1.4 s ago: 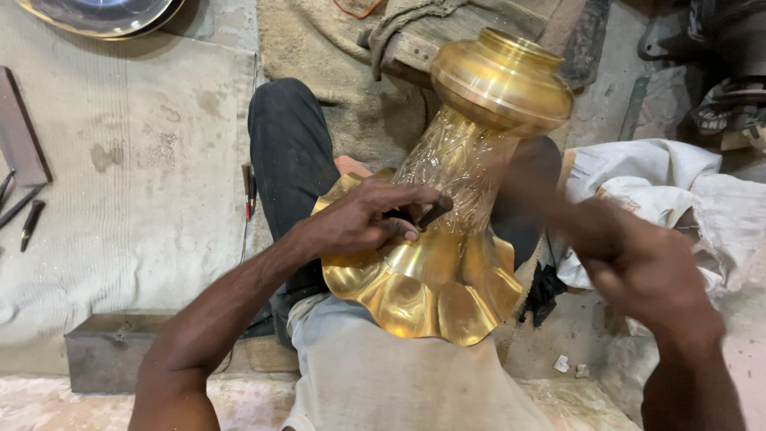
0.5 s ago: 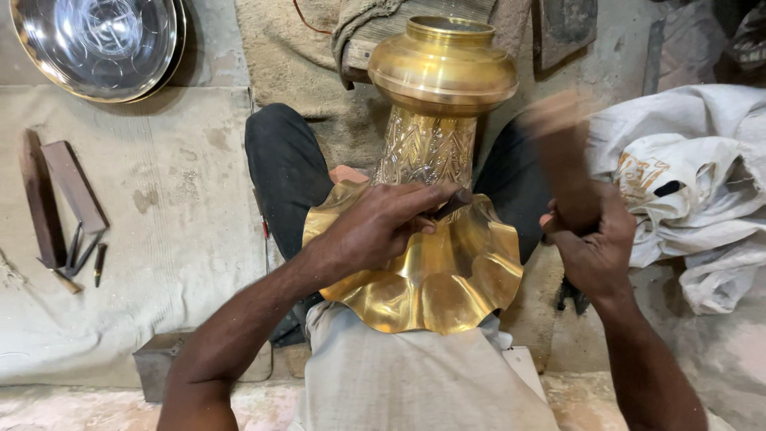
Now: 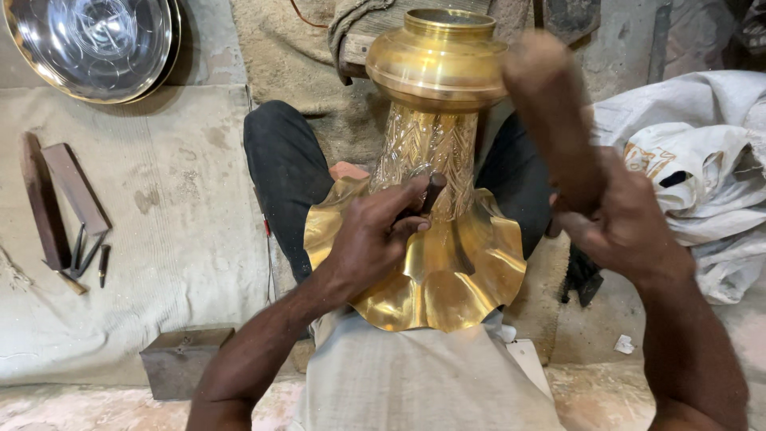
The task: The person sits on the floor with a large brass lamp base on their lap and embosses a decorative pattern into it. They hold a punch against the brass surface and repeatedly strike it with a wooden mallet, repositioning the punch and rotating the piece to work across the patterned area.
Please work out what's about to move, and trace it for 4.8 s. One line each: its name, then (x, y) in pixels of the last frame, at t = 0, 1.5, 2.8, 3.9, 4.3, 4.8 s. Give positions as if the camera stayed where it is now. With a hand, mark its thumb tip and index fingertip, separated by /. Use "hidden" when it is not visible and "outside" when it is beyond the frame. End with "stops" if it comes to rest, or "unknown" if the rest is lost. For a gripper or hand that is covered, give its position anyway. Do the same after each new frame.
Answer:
metal punch: (431, 195) (440, 198) (446, 214) (441, 211) (446, 205) (439, 214)
wooden mallet stick: (558, 129) (545, 222) (523, 195) (511, 191) (599, 134) (506, 187)
left hand: (431, 224)/(433, 192) (429, 225)/(453, 199) (420, 215)/(461, 192) (435, 225)/(458, 192) (432, 227)/(453, 195) (429, 229)/(452, 194)
right hand: (567, 210)/(565, 160) (543, 250)/(572, 226) (545, 224)/(562, 206) (556, 215)/(558, 193) (545, 209)/(557, 193) (550, 212)/(552, 191)

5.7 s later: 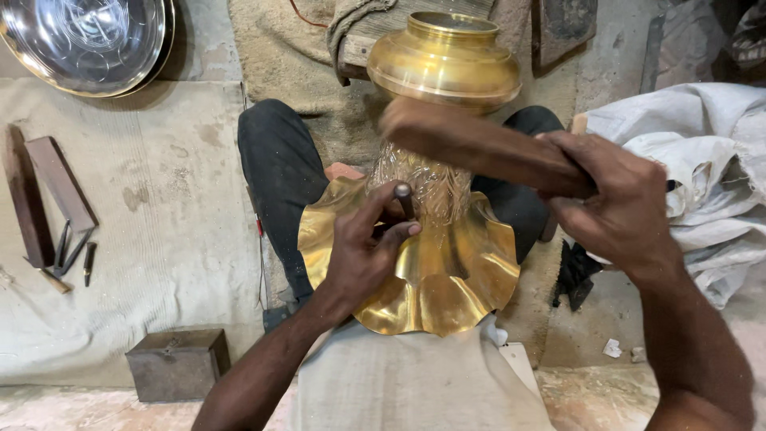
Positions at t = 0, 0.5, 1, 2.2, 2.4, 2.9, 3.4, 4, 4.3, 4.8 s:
brass lamp base: (425, 182) (427, 182) (426, 197) (426, 162) (426, 158) (426, 160) (423, 178) (427, 173) (427, 154) (423, 172)
metal punch: (406, 202) (398, 206) (399, 210) (393, 219) (392, 217) (392, 223) (409, 210) (462, 208) (433, 215) (426, 212)
wooden mallet stick: (503, 151) (468, 152) (500, 174) (488, 180) (497, 180) (487, 189) (503, 191) (547, 183) (507, 191) (507, 182)
left hand: (420, 228)/(413, 189) (416, 228)/(406, 205) (411, 228)/(406, 206) (413, 232)/(403, 206) (411, 232)/(403, 218) (411, 235)/(407, 208) (423, 234)/(430, 204) (438, 227)/(476, 195) (434, 231)/(440, 198) (430, 228)/(434, 202)
right hand: (543, 183)/(548, 139) (545, 171)/(529, 132) (550, 186)/(538, 143) (548, 197)/(524, 155) (548, 207)/(528, 159) (545, 204)/(525, 171) (553, 221)/(557, 185) (546, 229)/(548, 214) (566, 212)/(560, 189) (570, 208)/(565, 181)

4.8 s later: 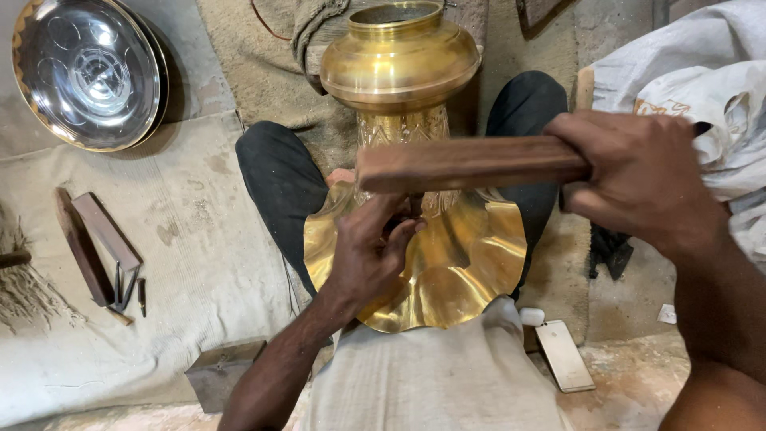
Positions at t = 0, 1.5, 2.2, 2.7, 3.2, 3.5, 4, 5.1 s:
brass lamp base: (405, 168) (406, 167) (405, 168) (414, 186) (405, 172) stops
metal punch: (415, 207) (439, 198) (409, 196) (395, 199) (393, 192) (409, 195) (413, 195) (413, 167)
wooden mallet stick: (497, 162) (538, 132) (509, 143) (507, 134) (531, 141) (581, 83) (598, 95) (574, 157)
left hand: (423, 222)/(421, 197) (428, 223)/(441, 195) (406, 222)/(413, 168) (404, 222)/(395, 181) (402, 220)/(397, 170) (409, 219)/(417, 174) (412, 219)/(420, 171) (425, 207)/(429, 158)
right hand: (568, 178)/(557, 150) (546, 195)/(553, 176) (558, 167)/(558, 129) (586, 136)/(570, 98) (588, 162)/(586, 125) (591, 172)/(584, 139) (611, 178)/(608, 153) (554, 210)/(589, 179)

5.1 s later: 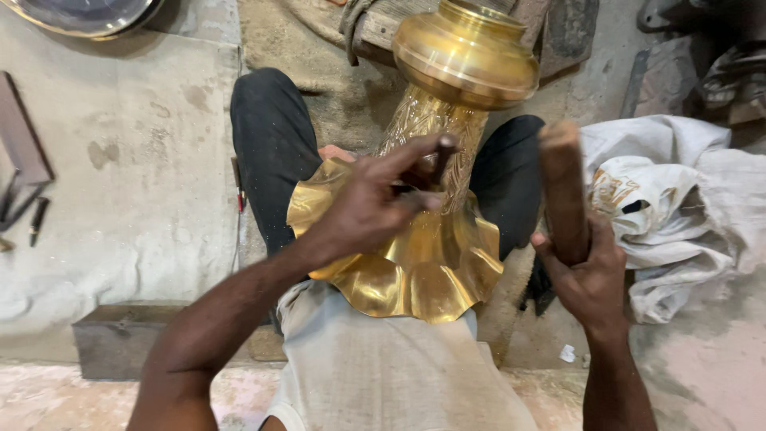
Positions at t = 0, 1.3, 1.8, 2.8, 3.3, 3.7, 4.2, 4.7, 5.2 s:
metal punch: (440, 162) (471, 199) (471, 198) (471, 199) (463, 203) (458, 204) (459, 203) (448, 204) (452, 201)
wooden mallet stick: (564, 198) (524, 186) (574, 192) (602, 193) (536, 206) (538, 211) (554, 212) (502, 197) (561, 216)
left hand: (439, 203)/(459, 158) (449, 217)/(484, 180) (441, 216)/(481, 180) (444, 217)/(486, 183) (442, 216)/(484, 185) (435, 215)/(478, 188) (429, 212)/(469, 184) stops
right hand: (535, 238)/(571, 219) (548, 228)/(565, 192) (541, 232)/(559, 201) (549, 229)/(565, 218) (568, 236)/(574, 227) (567, 242)/(574, 234) (543, 244)/(561, 217) (527, 237)/(546, 201) (535, 244)/(551, 219)

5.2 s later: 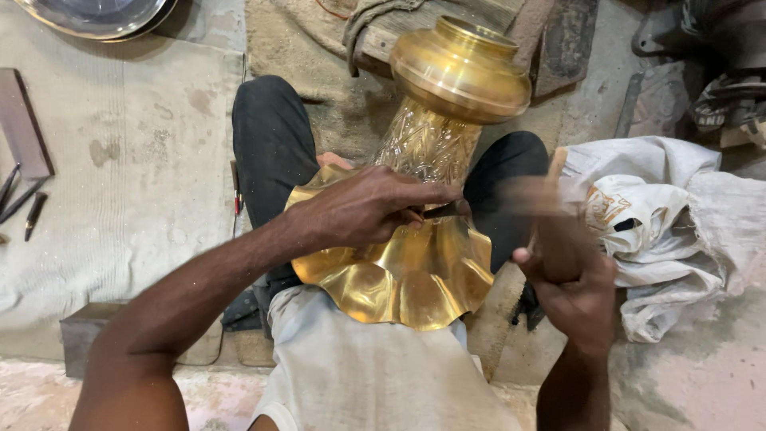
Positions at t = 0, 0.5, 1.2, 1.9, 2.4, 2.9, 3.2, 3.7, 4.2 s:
metal punch: (444, 211) (436, 211) (438, 206) (431, 205) (430, 201) (426, 199) (426, 200) (422, 195) (420, 190)
wooden mallet stick: (551, 230) (522, 226) (597, 231) (538, 230) (573, 227) (607, 220) (553, 218) (640, 202) (603, 204)
left hand: (421, 221)/(461, 196) (417, 216)/(465, 190) (413, 214)/(462, 187) (409, 211)/(455, 191) (410, 211)/(452, 185) (404, 208)/(446, 182) (407, 209)/(444, 182) (405, 210)/(439, 178) (401, 205)/(436, 171)
right hand: (525, 257)/(542, 232) (537, 264)/(563, 225) (550, 270)/(585, 216) (544, 268)/(576, 225) (570, 260)/(609, 214) (566, 261)/(598, 218) (564, 256)/(601, 214) (575, 244)/(620, 210) (586, 248)/(619, 199)

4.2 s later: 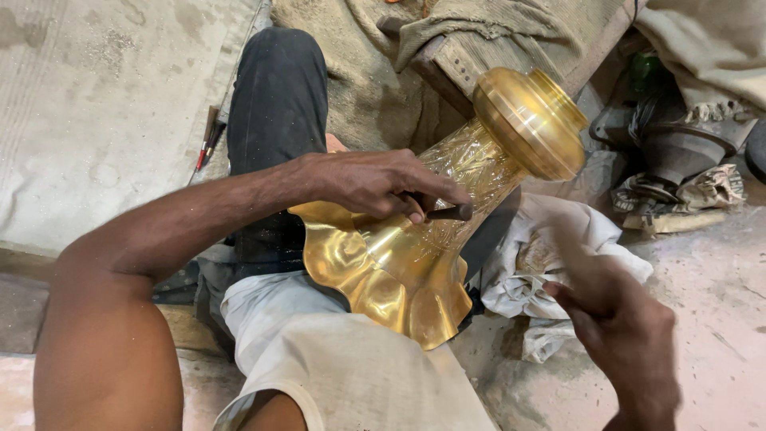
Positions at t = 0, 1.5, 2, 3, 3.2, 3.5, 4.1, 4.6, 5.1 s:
brass lamp base: (446, 196) (451, 203) (450, 203) (451, 204) (450, 204) (451, 202) (450, 203) (451, 205) (428, 202)
metal punch: (448, 213) (441, 197) (437, 193) (432, 178) (429, 174) (427, 171) (422, 162) (418, 158) (295, 132)
wooden mallet stick: (583, 263) (605, 235) (541, 228) (632, 185) (606, 184) (571, 203) (609, 153) (560, 174) (536, 205)
left hand: (421, 220)/(472, 201) (416, 214)/(464, 186) (417, 212)/(461, 178) (416, 200)/(459, 163) (415, 196)/(457, 159) (412, 196)/(450, 158) (411, 189)/(444, 152) (408, 184)/(436, 147) (317, 136)/(302, 109)
right hand: (560, 295)/(597, 264) (558, 290)/(594, 247) (556, 282)/(595, 227) (559, 254)/(601, 195) (562, 255)/(602, 194) (573, 263)/(600, 203) (566, 245)/(603, 178) (569, 256)/(593, 182) (480, 274)/(498, 234)

